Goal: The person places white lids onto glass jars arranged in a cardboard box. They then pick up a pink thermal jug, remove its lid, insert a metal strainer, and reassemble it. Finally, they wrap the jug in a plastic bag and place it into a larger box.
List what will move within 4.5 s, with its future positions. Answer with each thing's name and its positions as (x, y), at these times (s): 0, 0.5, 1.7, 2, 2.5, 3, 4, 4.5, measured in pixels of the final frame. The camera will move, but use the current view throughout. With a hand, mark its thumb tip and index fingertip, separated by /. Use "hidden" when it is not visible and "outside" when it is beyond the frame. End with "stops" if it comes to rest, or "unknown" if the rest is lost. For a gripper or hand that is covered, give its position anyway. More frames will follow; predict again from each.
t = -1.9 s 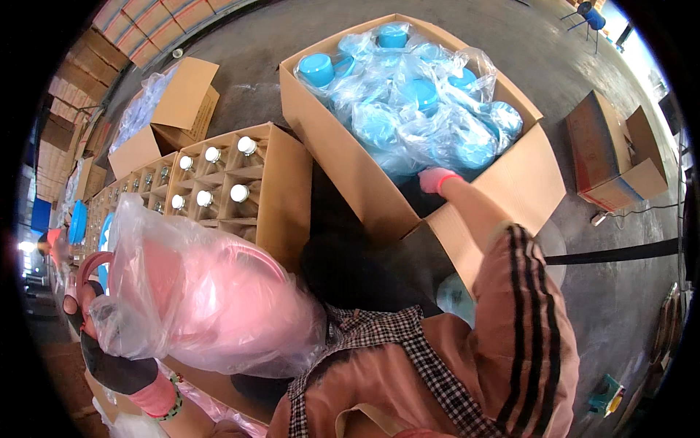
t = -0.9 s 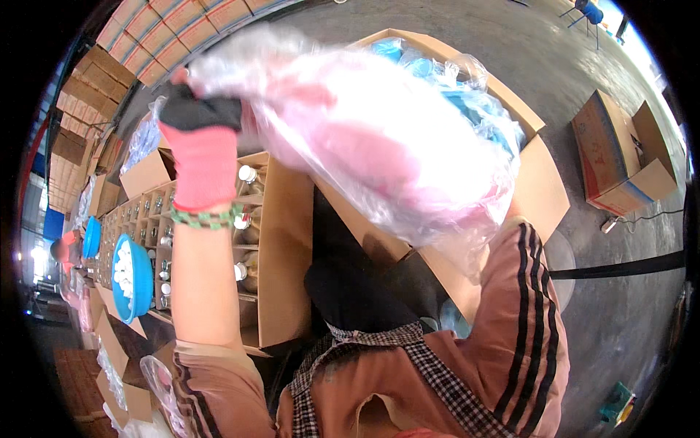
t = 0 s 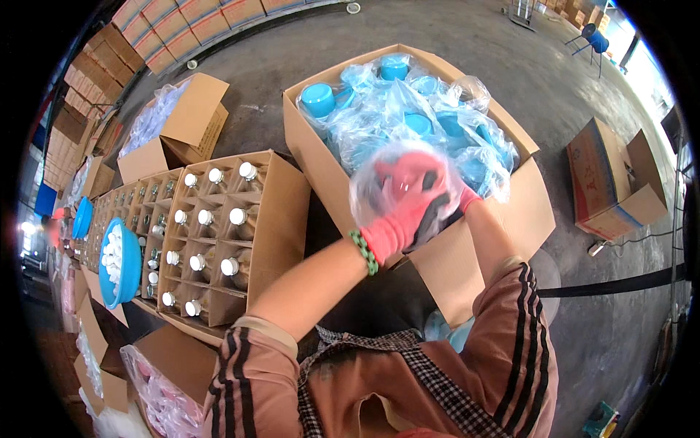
pink thermos jug in a clear bag: (407, 192) (410, 218) stops
light blue floral thermos body: (448, 331) (448, 331) (448, 331) (448, 331) (484, 363) outside (248, 378) (256, 381)
clear plastic bag: (446, 331) (446, 331) (446, 331) (446, 331) (486, 363) outside (213, 407) (224, 388)
blue thermos cup cap: hidden (496, 347) (496, 347) (496, 347) (512, 351) hidden (237, 294) hidden
left hand: (440, 191)/(442, 176) (311, 306)/(315, 285) (306, 327)/(300, 316) (309, 328)/(304, 318) (315, 319)/(310, 308) (307, 316)/(300, 300) outside (191, 409)/(166, 404)
right hand: (432, 166)/(419, 173) (482, 311)/(489, 298) (443, 342)/(447, 337) (439, 336)/(444, 335) (531, 333)/(537, 329) unknown

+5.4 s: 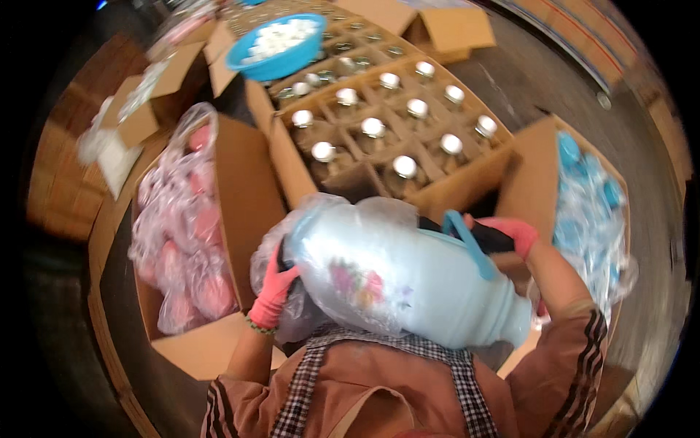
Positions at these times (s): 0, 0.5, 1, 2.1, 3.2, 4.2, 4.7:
light blue floral thermos body: (402, 279) (424, 275) (463, 255) (346, 250) (359, 256) (340, 250) (340, 250)
clear plastic bag: (323, 263) (313, 265) (276, 246) (291, 304) stops
blue thermos base with black center: (303, 241) (343, 236) (378, 205) (318, 203) (334, 192) (231, 163) (269, 180)
silver glass liner with white stopper: (450, 153) (450, 153) (450, 153) (450, 153) (450, 153) (450, 153) (407, 172)
left hand: (304, 269)/(284, 239) (316, 267)/(307, 242) (233, 247)/(222, 238) (275, 229)/(264, 206) (326, 221)/(299, 189) (217, 195)/(227, 177) (260, 205)/(265, 193)
right hand: (474, 216)/(463, 225) (465, 220)/(460, 230) (499, 239)/(484, 231) (364, 282)/(369, 259) (404, 145)/(367, 144) (399, 128)/(406, 124) (395, 187)/(405, 161)

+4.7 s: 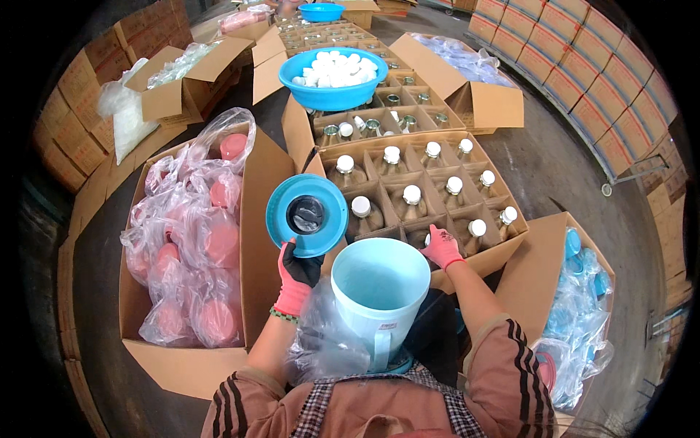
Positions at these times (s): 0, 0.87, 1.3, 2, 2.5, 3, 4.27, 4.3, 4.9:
light blue floral thermos body: (380, 304) (380, 304) (380, 304) (380, 304) (377, 326) (378, 332) (389, 335) (390, 335) (371, 336)
blue thermos base with black center: (306, 216) (214, 217) (296, 286) (305, 214) (377, 264) (381, 272) (391, 279) (392, 278) (372, 279)
silver glass liner with white stopper: (431, 241) (334, 147) (389, 242) (386, 288) hidden hidden hidden hidden hidden
left hand: (290, 239)/(296, 227) (251, 170)/(269, 167) (293, 250)/(320, 250) (276, 223)/(283, 197) (328, 272)/(335, 237) (349, 319)/(344, 258) (385, 344)/(379, 284) (387, 334)/(376, 276) (327, 244)/(348, 237)
right hand: (418, 252)/(432, 229) (431, 234)/(434, 198) (417, 231)/(419, 202) (422, 219)/(399, 204) (427, 235)/(404, 227) (411, 309)/(412, 256) (448, 272)/(428, 227) (445, 260)/(423, 230) (417, 271)/(416, 255)

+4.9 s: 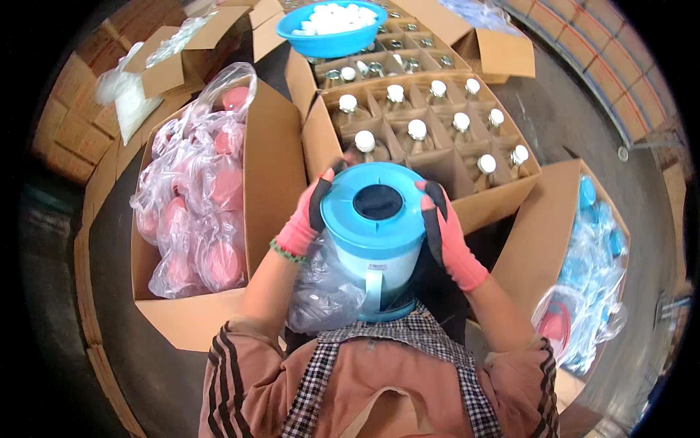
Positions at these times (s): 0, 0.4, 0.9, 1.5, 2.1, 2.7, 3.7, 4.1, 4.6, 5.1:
light blue floral thermos body: (375, 266) (384, 265) (381, 260) (381, 270) (371, 264) (378, 251) (387, 243) stops
clear plastic bag: (323, 293) (323, 293) (323, 293) (323, 293) (323, 293) (337, 290) (128, 130) (332, 88) (284, 97) (327, 101)
blue thermos base with black center: (376, 207) (393, 209) (395, 210) (395, 214) (365, 212) (372, 200) (388, 167) stops
left hand: (330, 173)/(352, 168) (335, 183)/(370, 180) (333, 186)/(368, 176) (333, 186)/(365, 179) (302, 185)/(342, 184) (326, 262)/(319, 234) unknown
right hand: (421, 195)/(422, 181) (390, 214)/(401, 200) (393, 212)/(391, 204) (405, 209)/(401, 206) (486, 210)/(483, 200) (379, 303)/(383, 291) (319, 194)/(341, 134) (442, 71)/(422, 61) (385, 157)/(394, 125) (437, 174)/(429, 149)

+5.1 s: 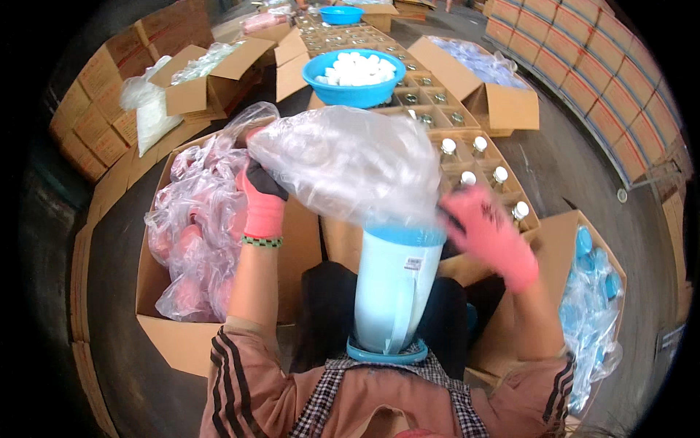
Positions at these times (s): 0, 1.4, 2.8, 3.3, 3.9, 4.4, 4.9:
light blue floral thermos body: (394, 290) (392, 283) (349, 291) (338, 291) (372, 292) (396, 292) (396, 307)
clear plastic bag: (350, 166) (385, 240) (377, 317) (360, 320) (398, 325) (411, 321) (427, 323)
blue thermos cup cap: (470, 318) (470, 318) (470, 318) (465, 314) (478, 290) (405, 240) (386, 269)
silver glass liner with white stopper: hidden hidden (308, 245) (309, 249) (359, 256) hidden hidden
left hand: (250, 157)/(269, 142) (339, 348)/(346, 337) (291, 281)/(295, 262) (295, 272)/(312, 264) (355, 327)/(356, 310) (398, 361)/(399, 329) (413, 336)/(416, 333)
right hand: (441, 234)/(436, 211) (396, 324)/(387, 317) (358, 366)/(357, 345) (449, 320)/(456, 315) (479, 302)/(492, 301) (434, 250)/(426, 233) (386, 254)/(396, 213)

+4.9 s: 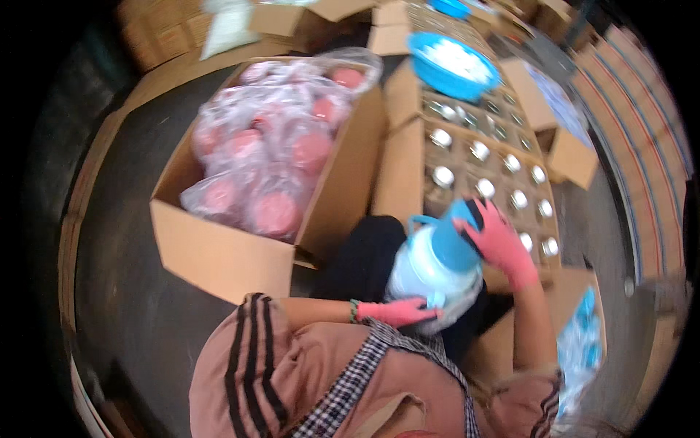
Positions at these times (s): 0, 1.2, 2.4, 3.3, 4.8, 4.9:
light blue floral thermos body: (432, 279) (248, 127) (188, 187) (195, 188) hidden hidden
clear plastic bag: (448, 307) (257, 188) (195, 210) (204, 192) hidden hidden
blue thermos cup cap: (459, 235) (253, 10) (172, 161) (186, 171) hidden hidden
pink thermos jug in a clear bag: (215, 197) (215, 197) (215, 197) (215, 197) (308, 197) (406, 253)
left hand: (436, 312)/(434, 313) (202, 180)/(209, 163) (209, 170)/(213, 171) (164, 171)/(162, 177) unknown
right hand: (456, 224)/(471, 195) outside/(344, 10) (374, 191)/(375, 188) (457, 267)/(460, 257) (420, 186)/(471, 124) (444, 193)/(480, 156)

